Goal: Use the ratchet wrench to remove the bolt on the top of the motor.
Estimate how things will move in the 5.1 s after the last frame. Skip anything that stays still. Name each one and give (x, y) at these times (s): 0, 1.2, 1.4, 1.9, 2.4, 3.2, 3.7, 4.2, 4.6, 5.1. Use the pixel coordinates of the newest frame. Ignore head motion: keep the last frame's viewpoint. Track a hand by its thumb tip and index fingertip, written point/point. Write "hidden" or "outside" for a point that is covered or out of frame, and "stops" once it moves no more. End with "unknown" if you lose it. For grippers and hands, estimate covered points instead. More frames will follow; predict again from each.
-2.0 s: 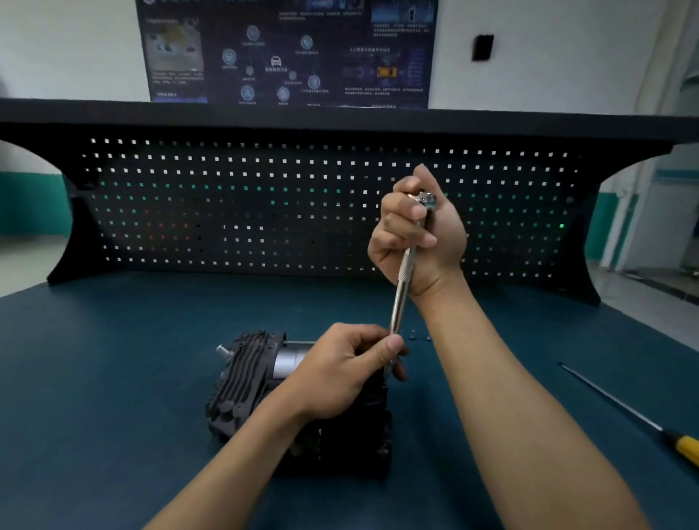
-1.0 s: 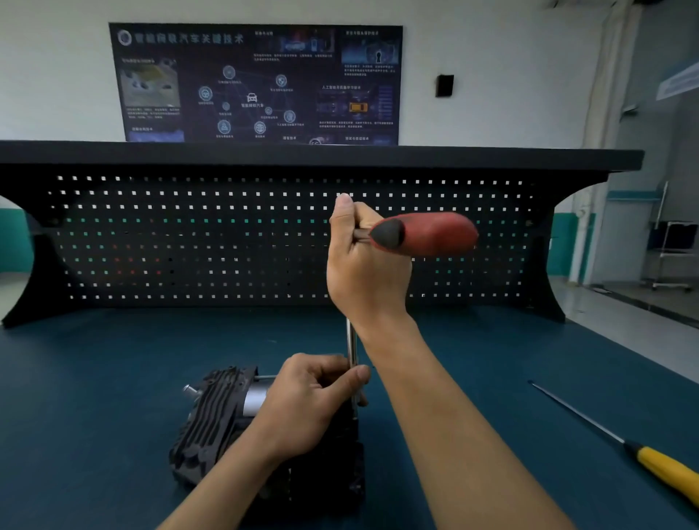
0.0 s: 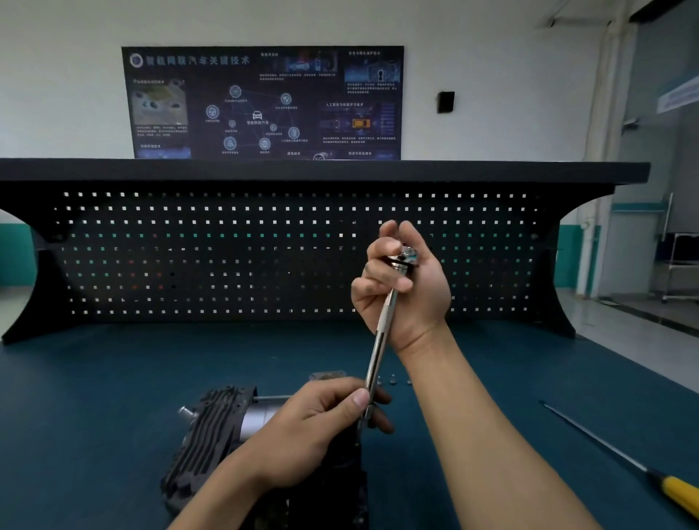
red-handled ratchet wrench with extension bar: (405, 258) (379, 247) (344, 251) (361, 249) (386, 255) (393, 247) (364, 250) (394, 252) (400, 253) (360, 248)
left hand: (368, 387)/(389, 397) (362, 381)/(370, 407) (361, 379)/(367, 403) (354, 374)/(376, 396) (367, 384)/(379, 407) (370, 385)/(377, 405) (362, 379)/(372, 399) (369, 386)/(386, 394) (373, 393)/(382, 413) (370, 387)/(371, 415)
right hand: (392, 228)/(372, 228) (363, 215)/(350, 259) (363, 221)/(334, 249) (363, 228)/(334, 242) (379, 235)/(359, 243) (376, 212)/(360, 238) (385, 217)/(346, 228) (398, 228)/(351, 219) (381, 215)/(333, 227) (392, 215)/(346, 239)

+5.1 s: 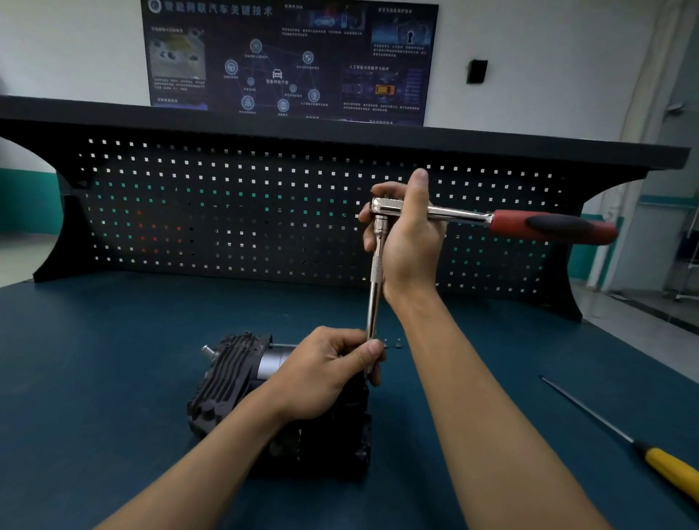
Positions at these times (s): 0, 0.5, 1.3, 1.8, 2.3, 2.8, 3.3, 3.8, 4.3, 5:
red-handled ratchet wrench with extension bar: (384, 208) (413, 208) (393, 207) (419, 210) (395, 208) (413, 210) (377, 206) (398, 211) (366, 205) (377, 204)
left hand: (383, 339)/(380, 365) (381, 341)/(379, 366) (379, 341)/(392, 352) (380, 343)/(394, 355) (380, 341)/(386, 359) (379, 343)/(383, 362) (381, 340)/(387, 350) (385, 346)/(398, 342) (385, 338)/(386, 351) (379, 337)/(390, 347)
right hand: (419, 177)/(371, 197) (396, 175)/(372, 208) (399, 184)/(378, 196) (409, 181)/(396, 193) (428, 181)/(388, 205) (405, 174)/(382, 209) (395, 179)/(350, 199) (393, 174)/(374, 218) (329, 190)/(344, 227) (372, 190)/(349, 195)

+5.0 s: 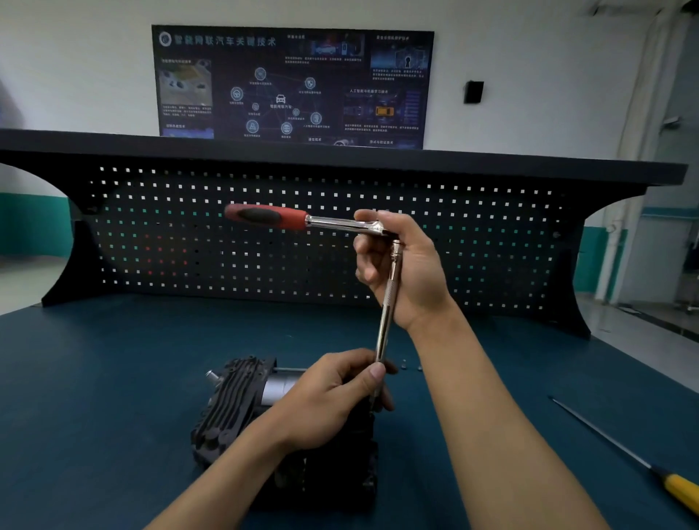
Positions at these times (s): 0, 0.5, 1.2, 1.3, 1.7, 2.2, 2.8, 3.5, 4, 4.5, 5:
red-handled ratchet wrench with extension bar: (378, 229) (387, 227) (398, 230) (398, 231) (386, 233) (391, 231) (394, 227) (399, 231) (367, 233) (379, 227) (367, 227)
left hand: (384, 361)/(395, 371) (384, 366)/(388, 385) (390, 362)/(387, 385) (388, 363)/(386, 386) (378, 355)/(392, 377) (382, 362)/(396, 379) (382, 361)/(387, 384) (386, 357)/(389, 382) (379, 355)/(389, 381) (382, 358)/(398, 369) (381, 362)/(389, 381)
right hand: (373, 216)/(351, 221) (349, 216)/(341, 228) (373, 226)/(380, 256) (371, 227)/(375, 253) (379, 216)/(364, 226) (401, 206)/(348, 223) (356, 214)/(351, 240) (373, 224)/(373, 251) (367, 218)/(362, 242) (387, 207)/(374, 242) (368, 209)/(356, 246)

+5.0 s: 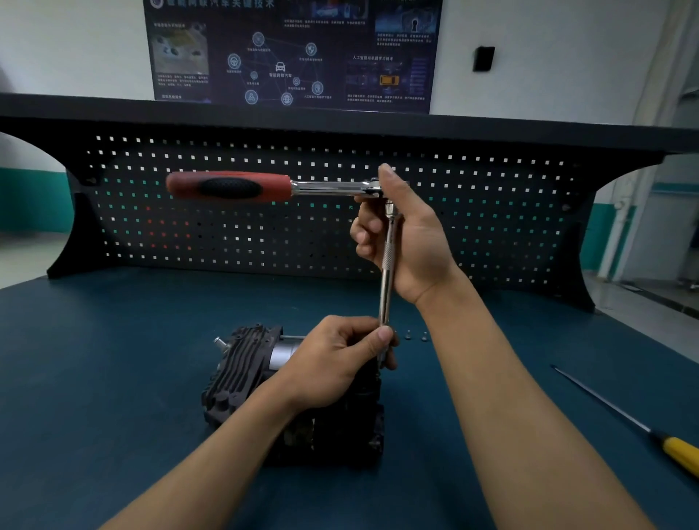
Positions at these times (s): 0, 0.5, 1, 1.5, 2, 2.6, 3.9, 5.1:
red-handled ratchet wrench with extension bar: (376, 190) (396, 189) (400, 190) (406, 191) (403, 204) (404, 189) (397, 186) (411, 186)
right hand: (377, 170)/(364, 210) (368, 172)/(378, 203) (385, 188)/(389, 175) (385, 185)/(388, 181) (393, 189)/(401, 173) (404, 195)/(393, 151) (363, 170)/(367, 180) (377, 174)/(390, 192)

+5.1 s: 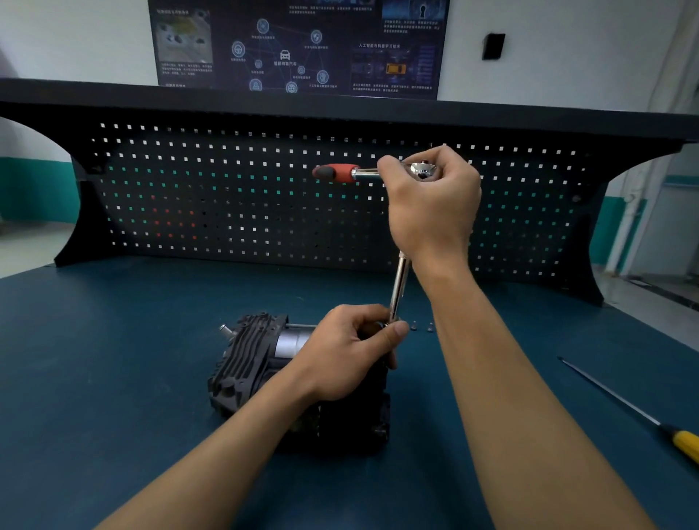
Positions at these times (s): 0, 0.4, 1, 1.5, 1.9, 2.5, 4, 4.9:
red-handled ratchet wrench with extension bar: (422, 170) (416, 169) (395, 169) (405, 171) (416, 177) (398, 184) (406, 167) (417, 175)
left hand: (405, 322)/(394, 345) (389, 304)/(409, 326) (394, 315)/(406, 334) (394, 313)/(399, 336) stops
right hand: (386, 159)/(399, 177) (365, 157)/(378, 172) (399, 146)/(377, 167) (366, 157)/(374, 179) (392, 169)/(400, 184) (397, 163)/(391, 188) (360, 169)/(366, 171) (392, 161)/(398, 195)

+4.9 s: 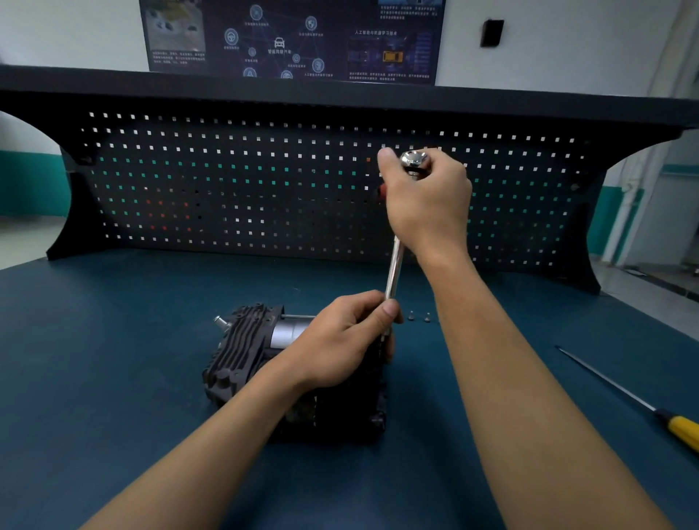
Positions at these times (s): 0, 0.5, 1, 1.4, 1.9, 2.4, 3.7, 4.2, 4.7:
red-handled ratchet wrench with extension bar: (413, 161) (407, 160) (404, 155) (408, 154) (419, 152) (423, 159) (401, 151) (405, 149) (425, 156)
left hand: (395, 300)/(399, 326) (389, 300)/(408, 309) (394, 308)/(408, 320) (395, 308)/(401, 322) (394, 307)/(398, 325) (397, 304)/(398, 324) (397, 308)/(396, 330) stops
right hand: (387, 147)/(394, 182) (395, 147)/(385, 156) (393, 129)/(374, 147) (401, 127)/(380, 145) (380, 129)/(385, 174) (400, 144)/(407, 164) (408, 130)/(372, 139) (370, 130)/(367, 155) (407, 141)/(402, 133)

